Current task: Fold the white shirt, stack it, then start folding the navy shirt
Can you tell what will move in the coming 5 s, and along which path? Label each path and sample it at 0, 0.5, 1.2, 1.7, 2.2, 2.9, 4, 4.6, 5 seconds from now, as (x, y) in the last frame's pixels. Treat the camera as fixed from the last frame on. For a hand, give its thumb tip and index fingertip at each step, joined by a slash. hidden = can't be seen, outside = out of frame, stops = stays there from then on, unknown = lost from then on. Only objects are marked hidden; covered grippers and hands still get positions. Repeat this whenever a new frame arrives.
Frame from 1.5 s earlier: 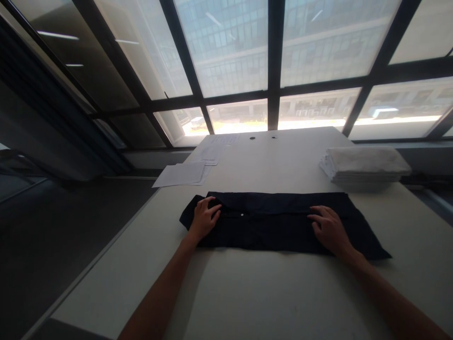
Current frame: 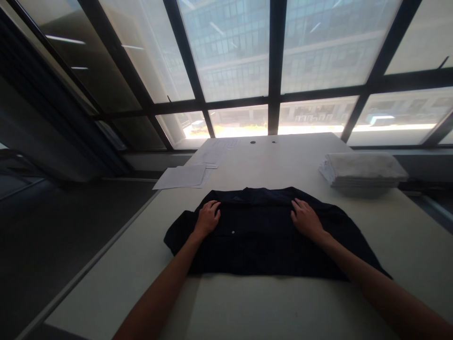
navy shirt: (265, 235) (265, 233) (267, 232) (268, 232) (266, 232) (268, 225) (271, 218) (271, 213) (271, 213)
left hand: (219, 210)/(221, 203) (223, 212)/(226, 205) (237, 193)/(236, 185) (237, 186)/(241, 175) (231, 175)/(228, 169) (249, 184)/(249, 179) (222, 231)/(226, 219) (212, 220)/(211, 217) (208, 220)/(208, 219)
right hand: (294, 210)/(292, 201) (300, 202)/(297, 197) (301, 201)/(304, 192) (302, 201)/(305, 192) (302, 201)/(304, 192) (303, 199)/(307, 191) (294, 220)/(296, 208) (293, 221)/(291, 214) (290, 225)/(287, 219)

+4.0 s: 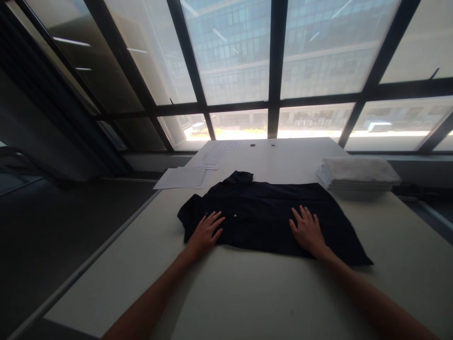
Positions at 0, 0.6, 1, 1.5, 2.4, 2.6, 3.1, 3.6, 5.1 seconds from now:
navy shirt: (269, 218) (269, 213) (269, 213) (270, 215) (271, 224) (271, 229) (273, 232) stops
left hand: (221, 230)/(226, 219) (212, 220)/(211, 216) (208, 219)/(209, 218) (198, 243)/(198, 243) (225, 239)/(229, 225) (219, 244)/(223, 244) (187, 298)/(190, 305) (236, 231)/(245, 224) (251, 233)/(257, 221)
right hand: (292, 221)/(293, 210) (290, 222)/(288, 215) (287, 225)/(285, 220) (301, 233)/(296, 229) (307, 261)/(315, 269) (310, 274)/(320, 284) (288, 250)/(288, 256) (243, 244)/(246, 224) (302, 237)/(305, 223)

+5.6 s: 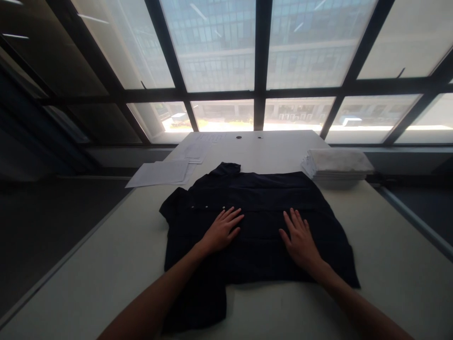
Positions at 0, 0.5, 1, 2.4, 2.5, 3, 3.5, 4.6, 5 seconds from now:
right hand: (283, 228)/(285, 213) (245, 214)/(246, 201) (276, 200)/(280, 191) (288, 180)/(296, 175) (288, 179)/(297, 175) (282, 179)/(287, 174) (289, 180)/(294, 175) (246, 210)/(247, 199) unknown

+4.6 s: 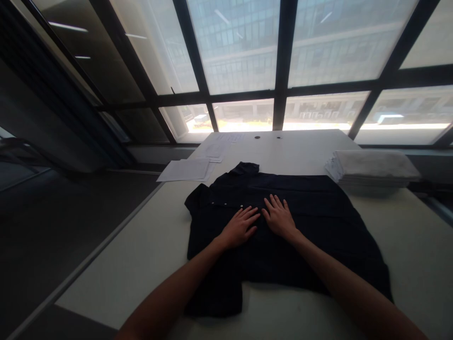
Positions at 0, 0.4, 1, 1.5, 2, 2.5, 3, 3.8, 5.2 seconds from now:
left hand: (256, 229)/(262, 215) (217, 205)/(218, 195) (210, 202)/(208, 194) (218, 232)/(225, 220) (207, 262)/(219, 247) (208, 261)/(219, 246) (207, 259)/(218, 245) (205, 255)/(213, 244) (226, 228)/(231, 227)

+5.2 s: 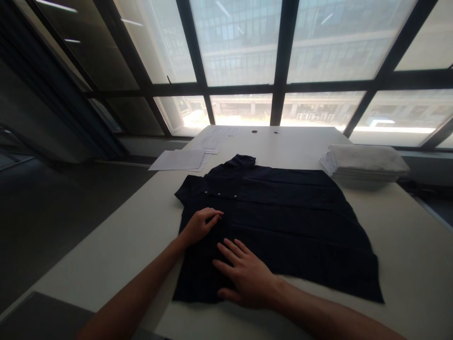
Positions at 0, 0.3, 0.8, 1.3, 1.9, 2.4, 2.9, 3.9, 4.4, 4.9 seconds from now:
left hand: (218, 214)/(223, 213) (216, 213)/(220, 214) (215, 213)/(220, 214) (217, 212)/(221, 213) (209, 238)/(221, 225) (206, 242)/(216, 235) (220, 222)/(224, 205) (232, 230)/(241, 214) stops
right hand: (217, 295)/(212, 260) (223, 301)/(215, 264) (232, 304)/(219, 263) (227, 304)/(219, 266) (232, 252)/(230, 249) (232, 248)/(234, 225) (235, 258)/(225, 245) (223, 277)/(216, 253) (222, 279)/(218, 258) (223, 284)/(218, 252)

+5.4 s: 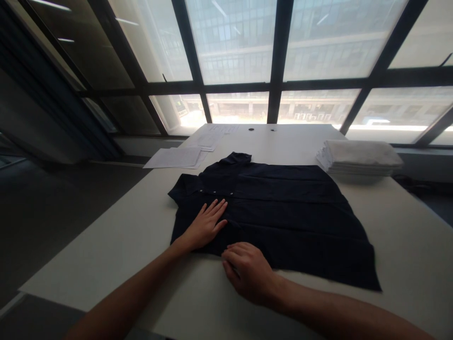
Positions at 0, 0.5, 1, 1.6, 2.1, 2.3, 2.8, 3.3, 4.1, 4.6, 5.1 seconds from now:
right hand: (224, 266)/(220, 264) (227, 259)/(228, 233) (240, 210)/(238, 195) (243, 167)/(246, 162) (241, 159)/(246, 155) (243, 156)/(247, 150) (244, 156)/(240, 154) (242, 158)/(240, 162) (227, 178)/(226, 168) (227, 173)/(231, 172) (236, 167)/(241, 162)

